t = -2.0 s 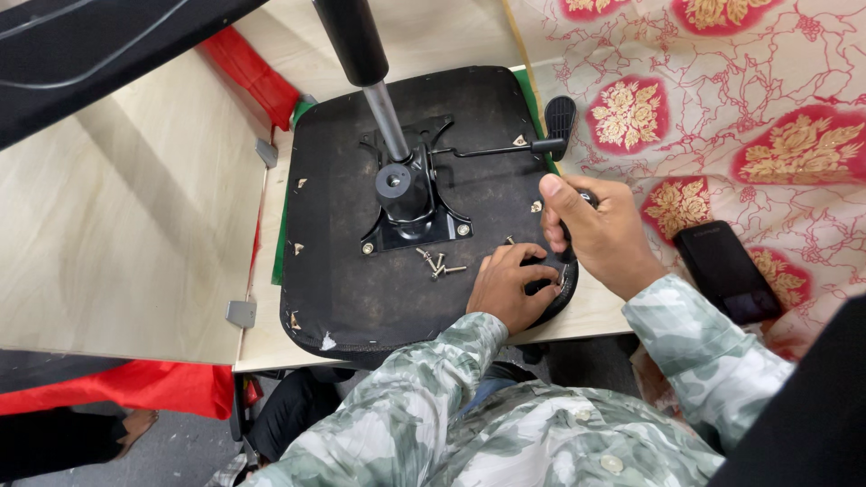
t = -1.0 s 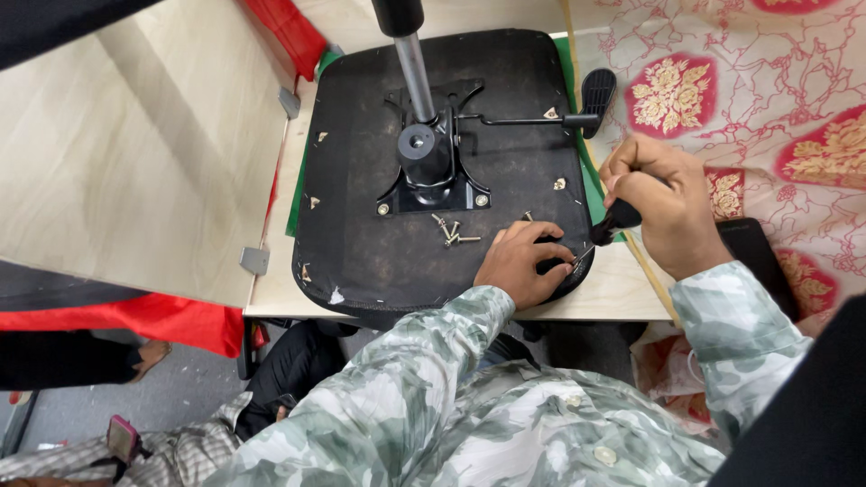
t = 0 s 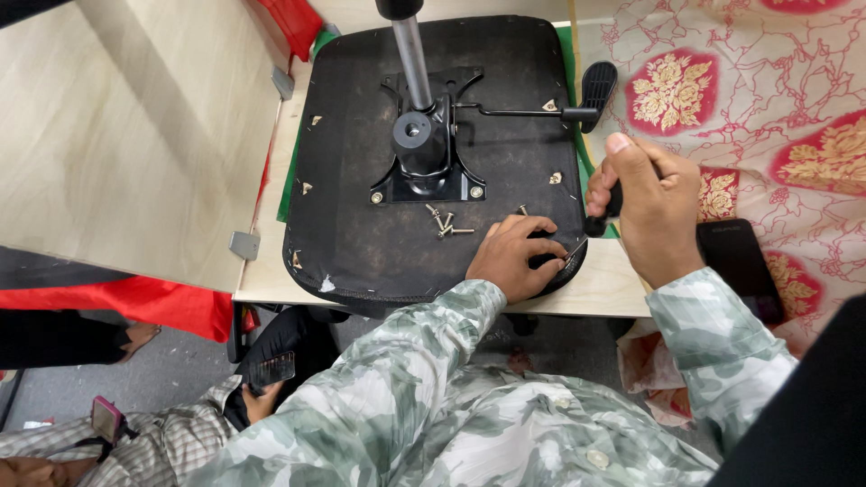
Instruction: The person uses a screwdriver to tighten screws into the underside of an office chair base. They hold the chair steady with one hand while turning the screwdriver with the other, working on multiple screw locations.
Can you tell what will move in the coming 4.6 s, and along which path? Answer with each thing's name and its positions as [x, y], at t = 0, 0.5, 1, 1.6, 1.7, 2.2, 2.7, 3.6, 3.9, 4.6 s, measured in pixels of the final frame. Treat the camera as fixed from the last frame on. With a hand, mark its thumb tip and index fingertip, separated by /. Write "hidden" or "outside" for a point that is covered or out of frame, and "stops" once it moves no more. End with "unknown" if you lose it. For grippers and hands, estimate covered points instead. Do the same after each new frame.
black-handled screwdriver: [598, 221] [581, 213] [587, 211] [592, 216] [588, 222] [584, 204] [585, 216] [574, 219] [573, 210] [574, 206]
right hand: [618, 139]/[608, 182] [578, 136]/[575, 180] [613, 155]/[581, 177] [615, 158]/[594, 180] [611, 154]/[600, 195] [614, 113]/[592, 164] [607, 185]/[560, 176] [583, 185]/[597, 197] [588, 168]/[580, 162] [612, 151]/[579, 166]

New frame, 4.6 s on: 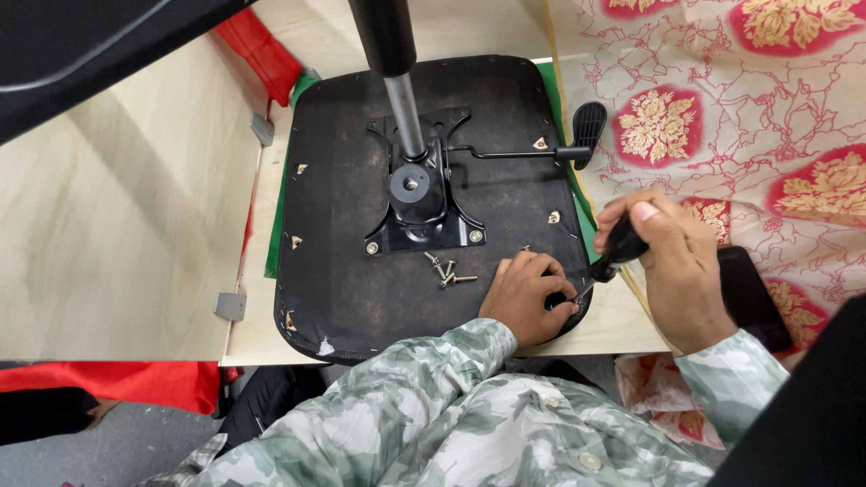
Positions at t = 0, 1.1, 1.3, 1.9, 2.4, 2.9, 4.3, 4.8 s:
black-handled screwdriver: [608, 262] [597, 265] [593, 272] [614, 272] [607, 273] [612, 274] [608, 271] [613, 266]
left hand: [573, 311]/[570, 302] [573, 311]/[568, 302] [560, 305]/[568, 300] [553, 301]/[569, 303] [552, 301]/[570, 301] [551, 302]/[570, 301] [554, 301]/[572, 298] [562, 302]/[571, 300]
right hand: [644, 209]/[608, 222] [632, 223]/[587, 222] [613, 239]/[585, 245] [633, 230]/[609, 228] [624, 204]/[605, 242] [635, 233]/[614, 245] [631, 229]/[616, 236] [627, 205]/[616, 217]

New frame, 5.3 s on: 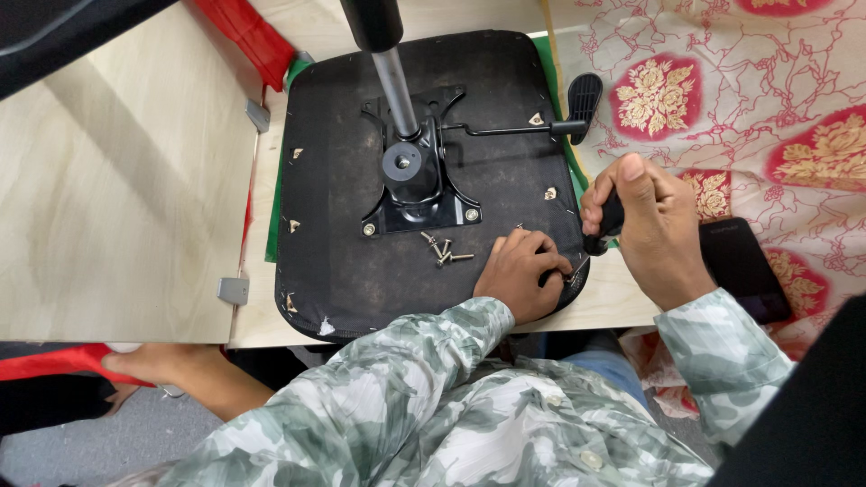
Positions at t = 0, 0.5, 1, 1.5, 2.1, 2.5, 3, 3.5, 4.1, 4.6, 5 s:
black-handled screwdriver: [598, 238] [601, 245] [598, 239] [603, 233] [620, 234] [615, 227] [600, 244] [595, 242] [594, 232] [592, 243] [593, 236]
right hand: [633, 163]/[602, 208] [601, 206]/[618, 214] [593, 179]/[577, 218] [627, 193]/[598, 208] [633, 184]/[623, 179] [648, 149]/[618, 192] [611, 210]/[592, 224] [597, 191]/[573, 204] [633, 176]/[593, 191] [613, 196]/[589, 202] [629, 170]/[598, 206]

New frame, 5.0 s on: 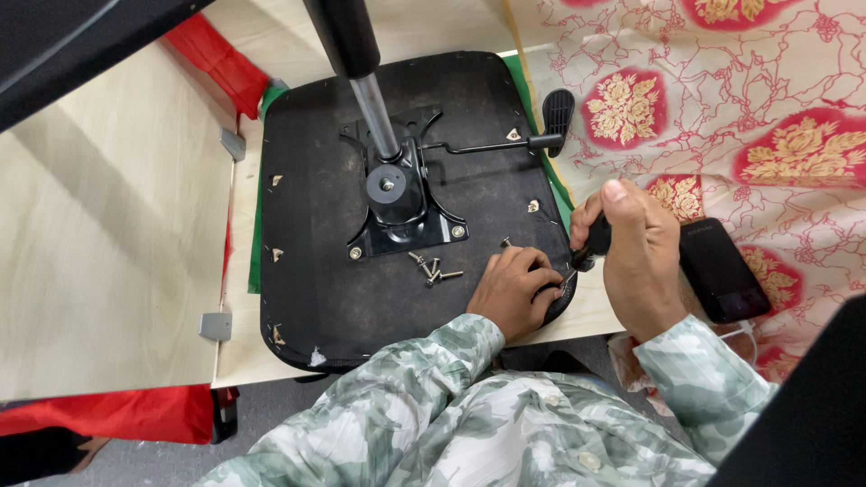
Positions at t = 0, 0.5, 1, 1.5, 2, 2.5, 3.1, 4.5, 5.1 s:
right hand: [617, 188]/[590, 223] [595, 220]/[584, 222] [614, 208]/[594, 211] [634, 183]/[589, 231] [612, 215]/[598, 222] [604, 194]/[577, 196] [599, 207]/[570, 221] [599, 205]/[587, 212] [583, 186]/[573, 224]

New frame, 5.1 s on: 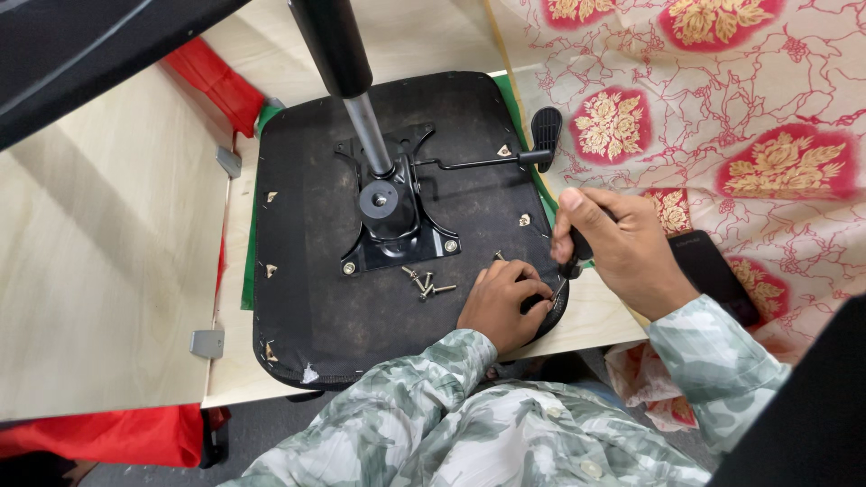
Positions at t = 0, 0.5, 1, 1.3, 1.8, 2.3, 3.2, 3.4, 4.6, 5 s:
right hand: [571, 198]/[562, 235] [594, 215]/[566, 235] [591, 219]/[580, 223] [595, 181]/[579, 231] [565, 231]/[550, 242] [590, 215]/[582, 222] [591, 212]/[599, 219] [603, 214]/[590, 216] [585, 225]/[595, 229] [579, 220]/[551, 227]

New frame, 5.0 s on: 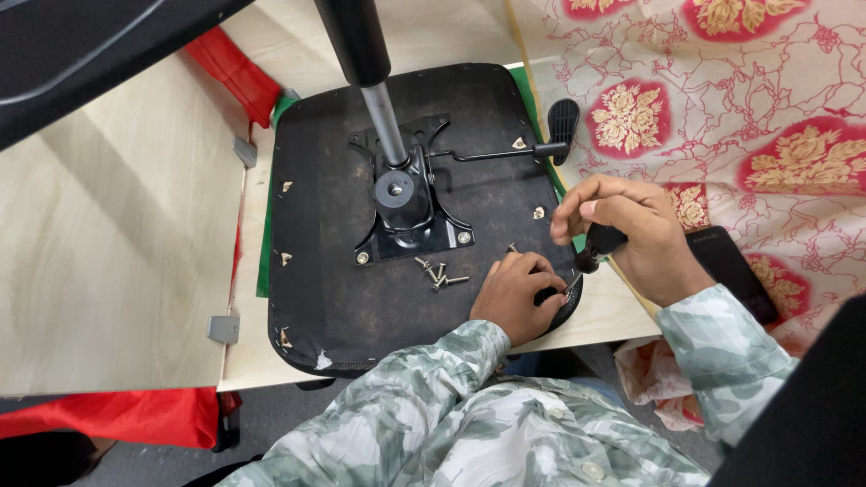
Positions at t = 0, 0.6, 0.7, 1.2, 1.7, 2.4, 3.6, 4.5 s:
right hand: [598, 210]/[569, 216] [618, 193]/[587, 210] [605, 208]/[588, 217] [618, 199]/[591, 207] [610, 165]/[598, 203] [608, 201]/[605, 207] [632, 172]/[595, 179] [599, 208]/[594, 216]

